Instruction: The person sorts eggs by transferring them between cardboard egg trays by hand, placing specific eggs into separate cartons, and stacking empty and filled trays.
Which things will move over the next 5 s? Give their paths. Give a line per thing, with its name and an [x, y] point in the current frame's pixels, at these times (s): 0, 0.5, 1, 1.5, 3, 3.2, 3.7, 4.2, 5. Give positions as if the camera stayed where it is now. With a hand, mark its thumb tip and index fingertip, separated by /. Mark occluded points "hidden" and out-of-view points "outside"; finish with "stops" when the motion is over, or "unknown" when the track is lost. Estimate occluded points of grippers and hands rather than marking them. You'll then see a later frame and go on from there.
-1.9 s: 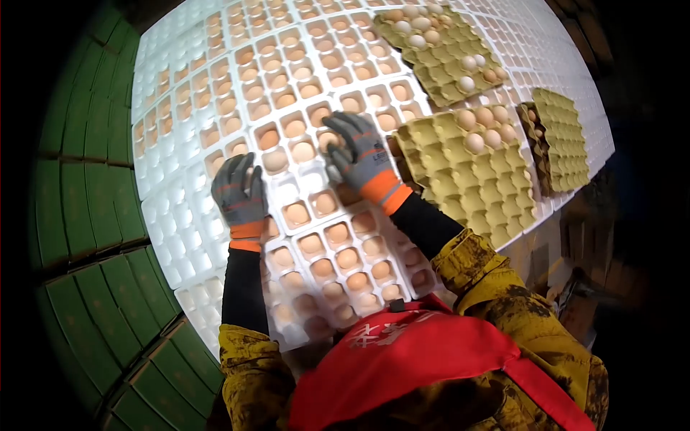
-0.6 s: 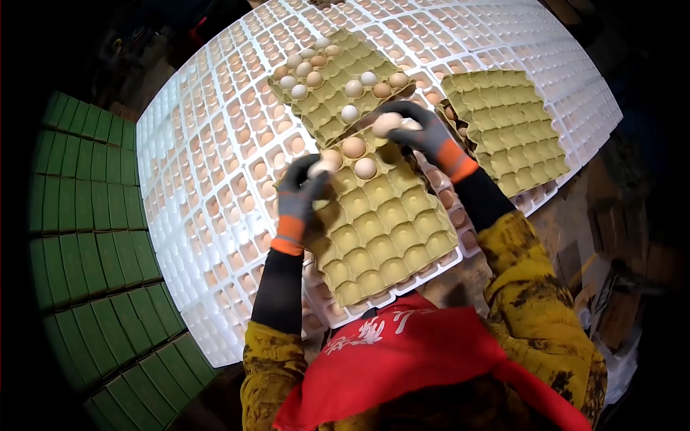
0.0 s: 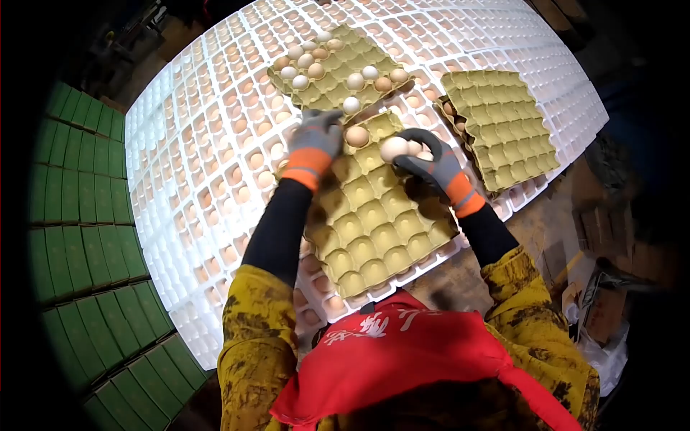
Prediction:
green cardboard egg tray: [375, 213] [375, 213] [375, 213] [375, 213] [378, 180] [491, 94] [498, 121] [491, 130] [348, 82]
green cardboard tray of eggs: hidden hidden hidden hidden hidden [384, 197] [358, 194] [359, 199] [364, 203]
handful of eggs: [401, 150] [352, 186] [221, 226] [192, 245] hidden hidden hidden hidden hidden
handful of eggs: [347, 140] [280, 175] [195, 248] hidden hidden hidden hidden hidden hidden
left hand: [343, 127]/[339, 114] [297, 182]/[279, 163] [213, 252]/[204, 240] [182, 265]/[175, 255] [351, 259]/[315, 233] [428, 230]/[409, 186] [384, 246]/[365, 228] [350, 248]/[321, 236] [330, 249]/[324, 235]
right hand: [395, 163]/[399, 140] [350, 198]/[355, 170] [226, 226]/[224, 213] [192, 244]/[189, 234] [461, 190]/[466, 160] [567, 130]/[564, 112] [547, 133]/[544, 120] [543, 134]/[540, 122] [425, 122]/[431, 115]

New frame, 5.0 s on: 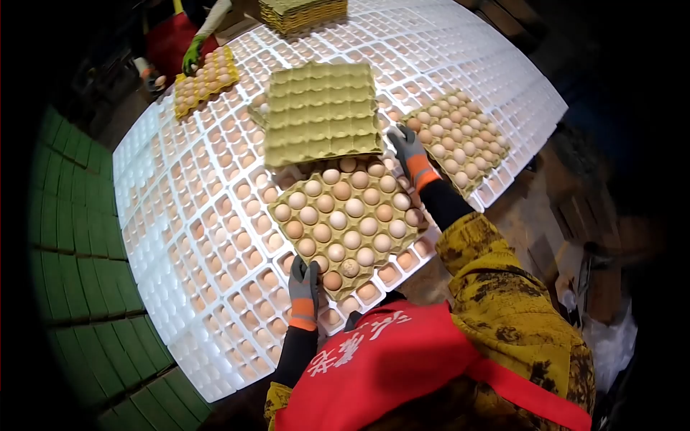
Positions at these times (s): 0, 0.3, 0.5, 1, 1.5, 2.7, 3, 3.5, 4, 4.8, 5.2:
green cardboard tray of eggs: [345, 223] [349, 227] [341, 251] [254, 277] [227, 286] [227, 286] [227, 286] hidden hidden hidden hidden
green cardboard egg tray: [458, 140] [458, 140] [458, 140] [458, 140] [455, 142] [253, 272] [261, 264] [253, 281] stops
cracked brown egg: hidden hidden hidden [416, 125] [416, 123] [217, 344] [248, 338] [222, 354] [199, 358] [196, 334] [220, 329]
handful of eggs: hidden hidden hidden hidden hidden hidden hidden hidden [225, 330] [224, 330] [244, 323]
left hand: [320, 261]/[313, 250] [316, 263]/[305, 248] [288, 294]/[276, 281] [206, 306]/[198, 300] [443, 155]/[436, 154] [281, 358]/[271, 338] [281, 357]/[277, 339] [237, 361]/[223, 344] [202, 351]/[204, 337] [188, 330]/[206, 321] [211, 319]/[226, 305]
right hand: [390, 138]/[394, 132] [396, 185]/[391, 184] [376, 231]/[371, 219] [304, 253]/[303, 233] [486, 116]/[482, 117] [224, 225]/[222, 212] [206, 238]/[206, 229] [246, 351]/[231, 339] [229, 338]/[221, 322] [224, 343]/[214, 320] [233, 336]/[223, 307]

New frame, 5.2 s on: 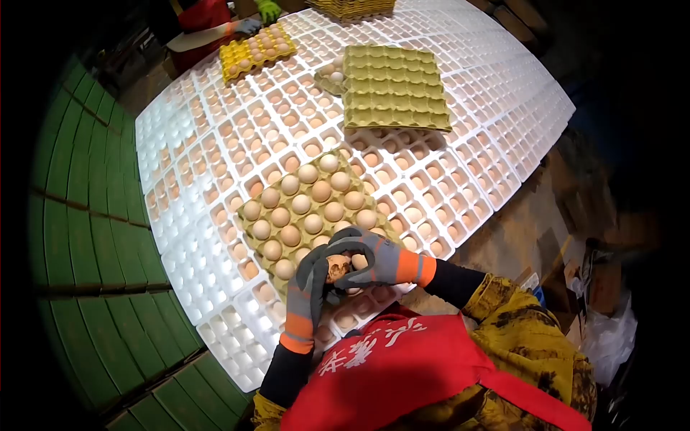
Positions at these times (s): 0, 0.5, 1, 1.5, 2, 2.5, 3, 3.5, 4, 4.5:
green cardboard egg tray: [395, 88] [397, 88] [445, 109] [463, 150] [451, 140] [468, 163] [459, 153] stops
cracked brown egg: [337, 266] [473, 180] [504, 251] [461, 218] [466, 182] hidden hidden hidden hidden hidden
handful of eggs: [359, 261] [455, 264] [499, 264] [502, 251] [505, 239] [507, 228] [454, 243] [400, 253] [406, 244] [410, 231]
handful of eggs: hidden hidden hidden hidden hidden hidden [379, 273] [345, 284] [357, 265] [354, 251]
left hand: [318, 259]/[328, 246] [351, 120]/[344, 105] [387, 158]/[399, 130] [424, 201]/[429, 175] [418, 197]/[417, 173] [440, 189]/[429, 179] [375, 281]/[364, 264] [348, 290]/[338, 273] [368, 271]/[359, 252] [360, 264]/[343, 249]
right hand: [343, 279]/[328, 247] [476, 186]/[469, 181] [508, 256]/[501, 250] [462, 216]/[461, 218] [464, 186]/[468, 186] [510, 223]/[502, 217] [447, 260]/[439, 242] [400, 266]/[395, 241] [407, 249]/[400, 234] [416, 234]/[401, 222]

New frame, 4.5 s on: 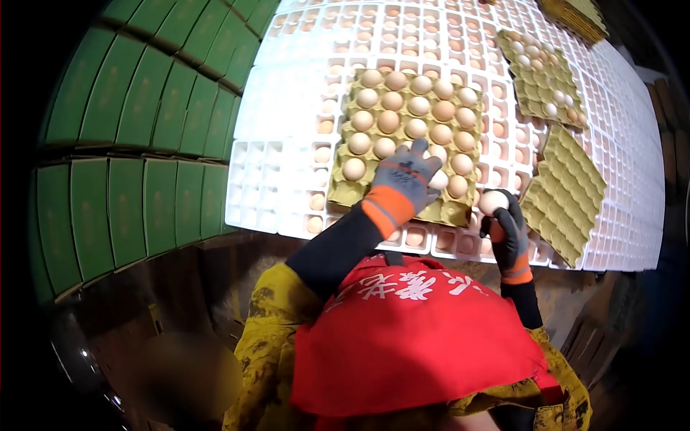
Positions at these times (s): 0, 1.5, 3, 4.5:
handful of eggs: hidden hidden [401, 142] [271, 168]
left hand: [431, 192]/[428, 167] [251, 188]/[252, 176] [361, 132]/[361, 106] [235, 192]/[227, 177]
right hand: [497, 211]/[491, 192] [325, 189]/[318, 162] [394, 156]/[404, 130] [263, 162]/[266, 149]

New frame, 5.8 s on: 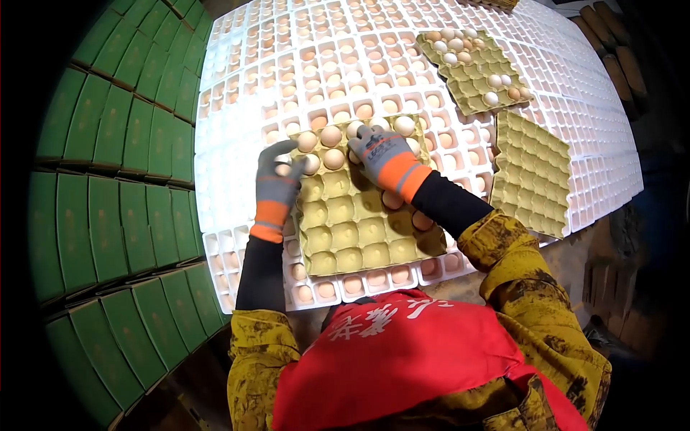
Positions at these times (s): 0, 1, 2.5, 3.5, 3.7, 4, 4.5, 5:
handful of eggs: [284, 166] [243, 132] hidden hidden hidden hidden hidden hidden
handful of eggs: [358, 145] [314, 91] hidden hidden hidden hidden hidden hidden
handful of eggs: hidden hidden [380, 180] [354, 175] [349, 174] [386, 146] [230, 162] [205, 153]
handful of eggs: hidden hidden [402, 198] [426, 200] [474, 195] [419, 168] [294, 133] [230, 119]
left hand: [300, 167]/[293, 147] [248, 141]/[237, 125] [268, 163]/[268, 148] [398, 185]/[400, 168] [357, 164]/[361, 148] [387, 159]/[385, 131] [243, 164]/[228, 148] [216, 150]/[209, 142]
right hand: [362, 156]/[360, 143] [308, 99]/[316, 87] [420, 179]/[415, 162] [433, 209]/[433, 186] [472, 196]/[463, 169] [422, 187]/[423, 161] [295, 142]/[295, 124] [219, 127]/[218, 122]

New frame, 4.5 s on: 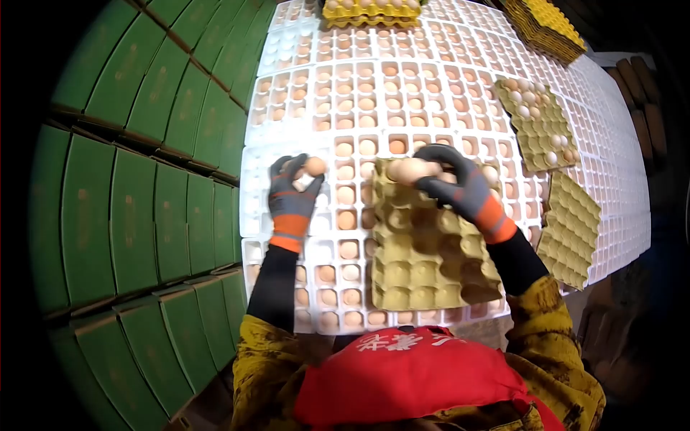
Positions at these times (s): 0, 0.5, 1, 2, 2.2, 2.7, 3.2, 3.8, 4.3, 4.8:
handful of eggs: [309, 172] [262, 149] [244, 160] hidden hidden hidden hidden hidden hidden hidden
handful of eggs: [418, 170] [303, 120] [270, 112] hidden hidden hidden hidden hidden hidden hidden
handful of eggs: [410, 170] [410, 170] [410, 170] [410, 170] [410, 170] [427, 172] [397, 169] [316, 198] [251, 178] hidden
handful of eggs: hidden hidden hidden hidden [468, 167] [482, 183] [504, 188] [506, 159] [278, 173] [291, 168]
left hand: [325, 178]/[311, 156] [277, 149]/[270, 138] [250, 158]/[242, 144] [275, 151]/[268, 139] [312, 165]/[309, 150] [429, 184]/[436, 160] [396, 187]/[399, 157] [320, 202]/[308, 182] [252, 186]/[240, 171] [274, 185]/[260, 167]
right hand: [422, 181]/[419, 160] [290, 125]/[288, 119] [262, 126]/[261, 124] [301, 121]/[299, 109] [435, 112]/[428, 96] [473, 186]/[467, 161] [501, 209]/[502, 187] [503, 168]/[505, 149] [288, 181]/[288, 165] [289, 155]/[286, 150]

